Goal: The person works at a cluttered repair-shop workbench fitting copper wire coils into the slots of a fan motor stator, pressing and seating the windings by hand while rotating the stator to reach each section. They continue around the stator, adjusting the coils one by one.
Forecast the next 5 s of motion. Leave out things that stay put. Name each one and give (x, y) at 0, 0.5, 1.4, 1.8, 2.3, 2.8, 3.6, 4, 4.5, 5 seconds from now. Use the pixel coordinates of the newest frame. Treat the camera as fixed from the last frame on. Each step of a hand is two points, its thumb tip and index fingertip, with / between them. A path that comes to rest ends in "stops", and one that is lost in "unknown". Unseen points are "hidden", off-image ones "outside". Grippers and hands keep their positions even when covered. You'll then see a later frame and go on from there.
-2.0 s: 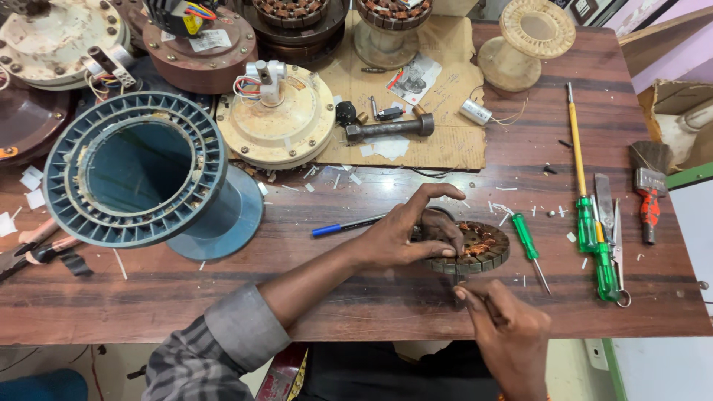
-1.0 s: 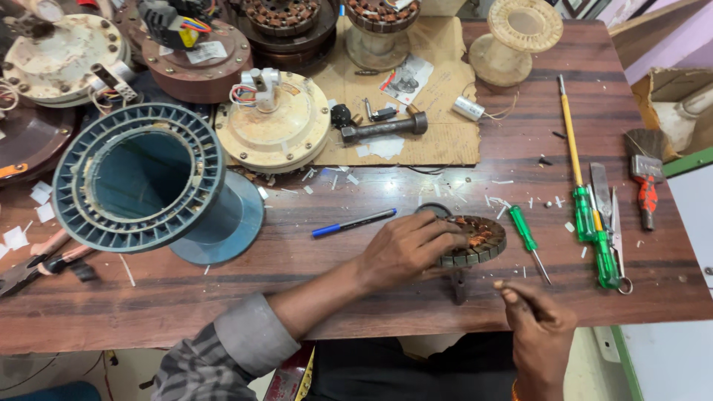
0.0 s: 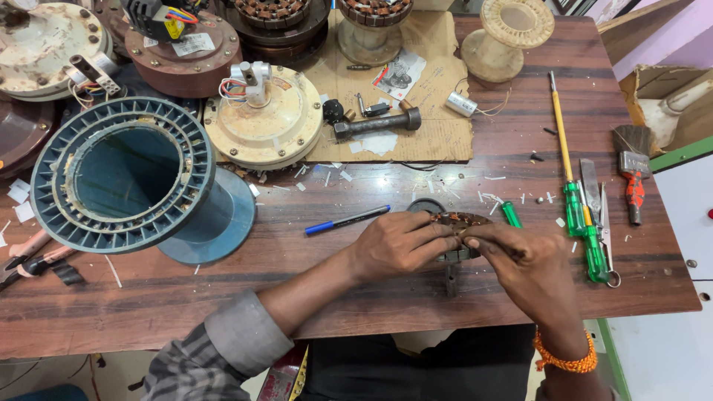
thin copper wire strand: hidden hidden hidden (449, 269) (479, 274) (487, 266) hidden hidden (453, 274) (488, 276)
left hand: (439, 249)/(457, 238) (453, 263)/(453, 240) (448, 247)/(449, 187) (443, 251)/(454, 204) (451, 277)/(460, 230) (451, 273)/(452, 236) (456, 263)/(453, 212) (448, 246)/(447, 192) (445, 250)/(450, 191) (448, 269)/(465, 232)
right hand: (474, 241)/(470, 227) (484, 236)/(480, 219) (460, 257)/(473, 253) (452, 284)/(458, 278) (498, 286)/(500, 278) (505, 269)/(506, 264) (473, 211)/(483, 209) (462, 248)/(472, 240) (456, 289)/(459, 285) (503, 283)/(508, 279)

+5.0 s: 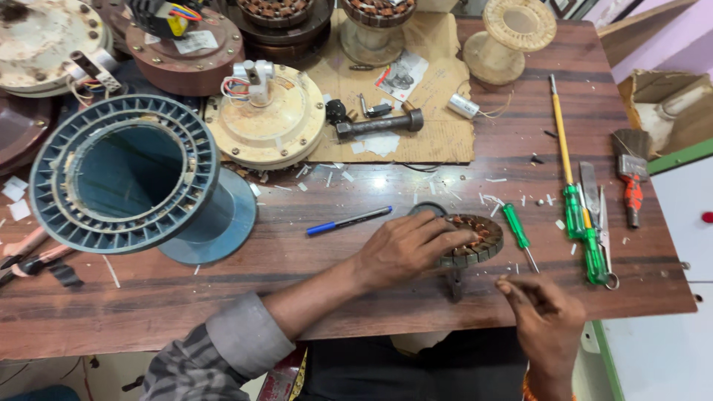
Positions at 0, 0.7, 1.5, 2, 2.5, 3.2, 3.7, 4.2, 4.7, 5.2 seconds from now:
thin copper wire strand: (488, 277) hidden hidden (453, 276) (468, 284) hidden hidden (446, 262) hidden hidden
left hand: (448, 271)/(466, 233) (454, 271)/(466, 239) (448, 238)/(437, 200) (442, 251)/(446, 208) (453, 279)/(462, 231) (443, 256)/(457, 240) (430, 216)/(432, 189) (438, 241)/(446, 184) (447, 270)/(454, 199) (454, 274)/(470, 248)
right hand: (503, 285)/(507, 280) (488, 250)/(496, 236) (463, 237)/(469, 225) (453, 288)/(460, 283) (479, 296)/(482, 290) (484, 233)/(488, 223) (462, 223)/(469, 217) (449, 274)/(457, 269) (458, 281)/(460, 277) (486, 273)/(493, 264)

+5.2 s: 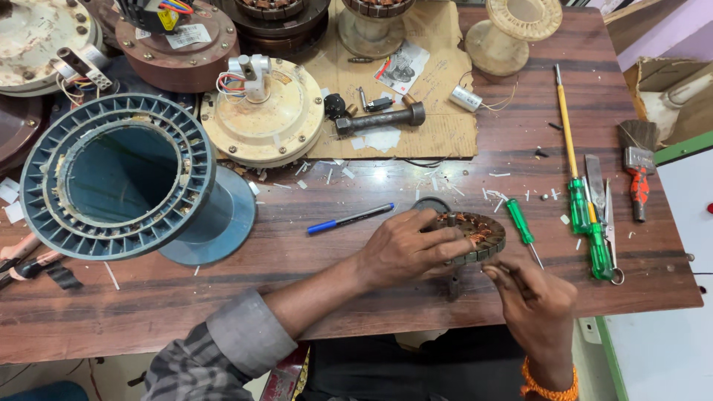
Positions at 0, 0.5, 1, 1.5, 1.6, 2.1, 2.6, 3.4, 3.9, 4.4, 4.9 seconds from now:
thin copper wire strand: hidden hidden hidden (456, 264) (454, 270) (446, 271) (474, 275) hidden hidden hidden (446, 264)
left hand: (456, 270)/(473, 244) (461, 269)/(452, 202) (451, 247)/(445, 168) (448, 246)/(451, 197) (447, 246)/(454, 202) (443, 244)/(453, 203) (448, 270)/(472, 240) (441, 260)/(455, 246) (447, 267)/(442, 235) (445, 240)/(445, 181) (440, 248)/(449, 194)
right hand: (489, 268)/(496, 259) (477, 232)/(484, 226) (465, 247)/(477, 238) (466, 274)/(478, 264) (459, 282)/(469, 274) (443, 284)/(449, 279) (489, 282)/(493, 275) (484, 258)/(486, 248) (465, 219)/(469, 213) (461, 250)/(472, 245) (447, 278)/(452, 274)

